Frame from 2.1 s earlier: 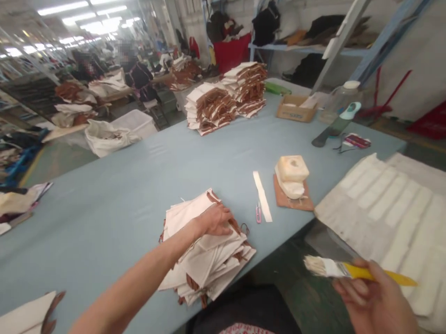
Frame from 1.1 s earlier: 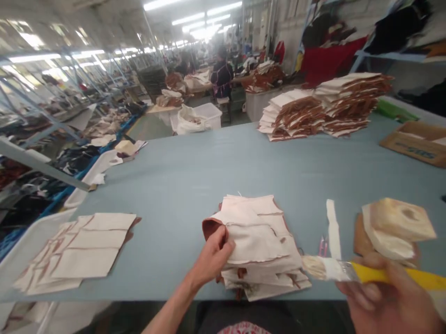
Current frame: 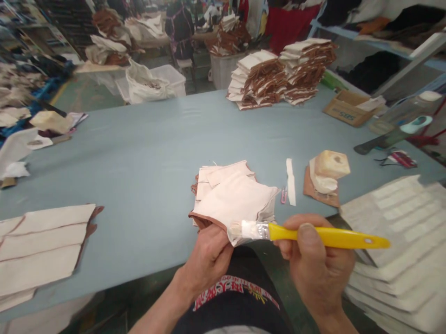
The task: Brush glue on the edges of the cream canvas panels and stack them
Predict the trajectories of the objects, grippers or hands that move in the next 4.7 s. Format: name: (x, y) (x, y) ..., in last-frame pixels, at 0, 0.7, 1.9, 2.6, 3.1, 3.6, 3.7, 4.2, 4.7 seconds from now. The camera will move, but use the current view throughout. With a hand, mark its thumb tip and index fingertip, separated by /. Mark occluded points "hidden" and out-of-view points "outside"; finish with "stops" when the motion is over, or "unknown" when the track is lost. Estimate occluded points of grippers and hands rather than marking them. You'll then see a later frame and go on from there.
yellow-handled glue brush: (307, 236) (321, 244) (342, 204) (310, 232) (294, 184) (275, 218) (269, 219) (289, 252) (296, 263)
cream canvas panel with brown lining: (236, 206) (237, 208) hidden (251, 230) (241, 224) (228, 223) (226, 222) (224, 230) (235, 221)
right hand: (296, 222)/(279, 232) (306, 230)/(293, 240) (310, 189)/(291, 199) (271, 210)/(267, 216) (290, 179)/(280, 176) (270, 210)/(262, 211) (266, 211)/(258, 212) (263, 234)/(258, 238) (273, 247)/(267, 253)

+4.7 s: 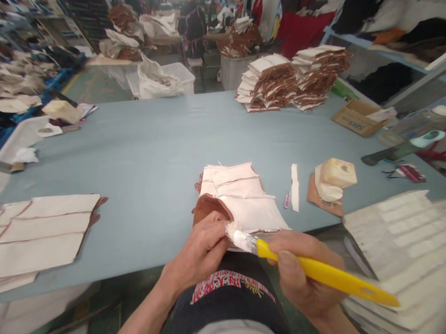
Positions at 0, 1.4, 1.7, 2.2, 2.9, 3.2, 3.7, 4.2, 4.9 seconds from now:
yellow-handled glue brush: (307, 266) (344, 267) (375, 294) (278, 204) (283, 187) (275, 251) (279, 263) (320, 216) (338, 219)
cream canvas panel with brown lining: (240, 221) (274, 260) (266, 264) (243, 251) (233, 223) (235, 227) (248, 224) (255, 224) (282, 245)
left hand: (229, 232)/(227, 252) (262, 230)/(242, 233) (258, 235)/(240, 239) (244, 228)/(238, 228) (222, 218)/(223, 229) (223, 219)/(224, 233) (235, 221)/(239, 236) (248, 223)/(254, 233) (264, 227)/(266, 233)
right hand: (283, 249)/(275, 254) (300, 240)/(297, 244) (317, 259)/(313, 256) (267, 197)/(259, 195) (271, 185)/(265, 183) (261, 243)/(253, 240) (274, 264)/(265, 261) (326, 205)/(305, 214) (326, 207)/(306, 214)

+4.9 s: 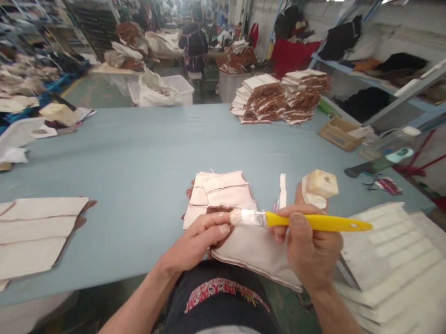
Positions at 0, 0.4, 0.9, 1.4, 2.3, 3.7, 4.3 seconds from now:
yellow-handled glue brush: (300, 221) (319, 243) (249, 204) (256, 196) (269, 271) (279, 241) (262, 242)
cream canvas panel with brown lining: (254, 246) (250, 253) (224, 241) (223, 230) (241, 224) (235, 238) (223, 249)
left hand: (238, 228)/(243, 235) (234, 226)/(223, 237) (219, 219)/(226, 220) (210, 241)/(212, 252) (223, 230)/(219, 249) (230, 233)/(232, 234) (213, 233)/(222, 226)
right hand: (289, 211)/(276, 217) (276, 221)/(270, 220) (244, 198)/(240, 196) (250, 193)/(246, 191) (259, 274)/(248, 267) (261, 225)/(253, 226) (246, 226)/(239, 226)

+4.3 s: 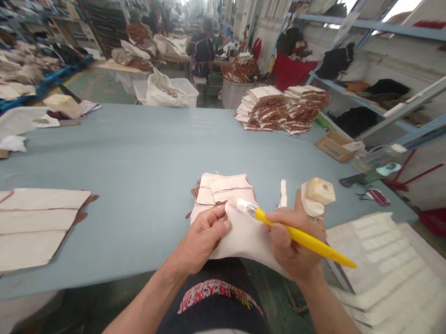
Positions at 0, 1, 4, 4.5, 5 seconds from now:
yellow-handled glue brush: (290, 232) (349, 263) (298, 200) (355, 219) (351, 229)
cream canvas panel with brown lining: (247, 239) (235, 242) (83, 195) stops
cream canvas panel with brown lining: (231, 189) (231, 189) (231, 189) (246, 194) (262, 199)
left hand: (240, 224)/(243, 219) (224, 253)/(232, 262) (183, 199)/(187, 199) unknown
right hand: (273, 218)/(266, 218) (341, 259)/(323, 254) (301, 190)/(297, 200) (362, 208)/(346, 218) (357, 220)/(341, 227)

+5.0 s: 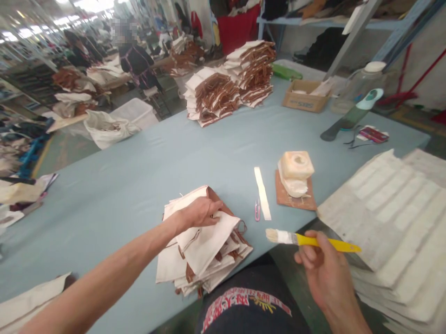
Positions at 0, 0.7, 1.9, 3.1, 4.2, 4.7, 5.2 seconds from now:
yellow-handled glue brush: (312, 241) (211, 248) (238, 217) (264, 315) (248, 218) (244, 239) (212, 304)
cream canvas panel with brown lining: (208, 234) (147, 267) (181, 256) (180, 260) (178, 260) (132, 280) hidden
left hand: (216, 220)/(217, 215) (162, 275)/(162, 286) (203, 275)/(211, 285) (209, 275)/(218, 291) (200, 279)/(205, 300) (158, 255)/(162, 274) (135, 314)/(177, 294)
right hand: (313, 231)/(306, 236) (209, 236)/(218, 237) (232, 217)/(224, 215) (251, 310)/(245, 302) (224, 207)/(232, 226) (227, 214)/(228, 237) (178, 275)/(183, 274)

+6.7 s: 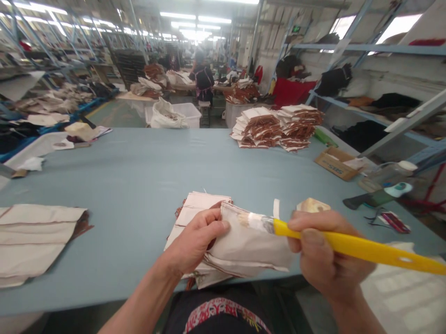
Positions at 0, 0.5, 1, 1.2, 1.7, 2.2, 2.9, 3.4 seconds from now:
yellow-handled glue brush: (338, 242) (265, 205) (285, 190) (279, 189) (291, 279) (310, 248) (260, 224) (291, 223)
cream canvas panel with brown lining: (247, 243) (242, 238) (238, 223) (246, 228) (242, 239) (234, 238) (233, 229) (244, 243)
left hand: (239, 228)/(239, 232) (239, 220)/(242, 227) (237, 242)/(244, 247) (237, 244)/(243, 251) (233, 245)/(239, 253) (234, 243)/(243, 246) (233, 233)/(240, 240) (245, 219)/(237, 230)
right hand: (290, 219)/(281, 223) (260, 197)/(254, 196) (277, 182)/(270, 187) (279, 183)/(272, 185) (278, 274)/(268, 276) (282, 238)/(271, 242) (269, 208)/(261, 222) (290, 215)/(276, 221)

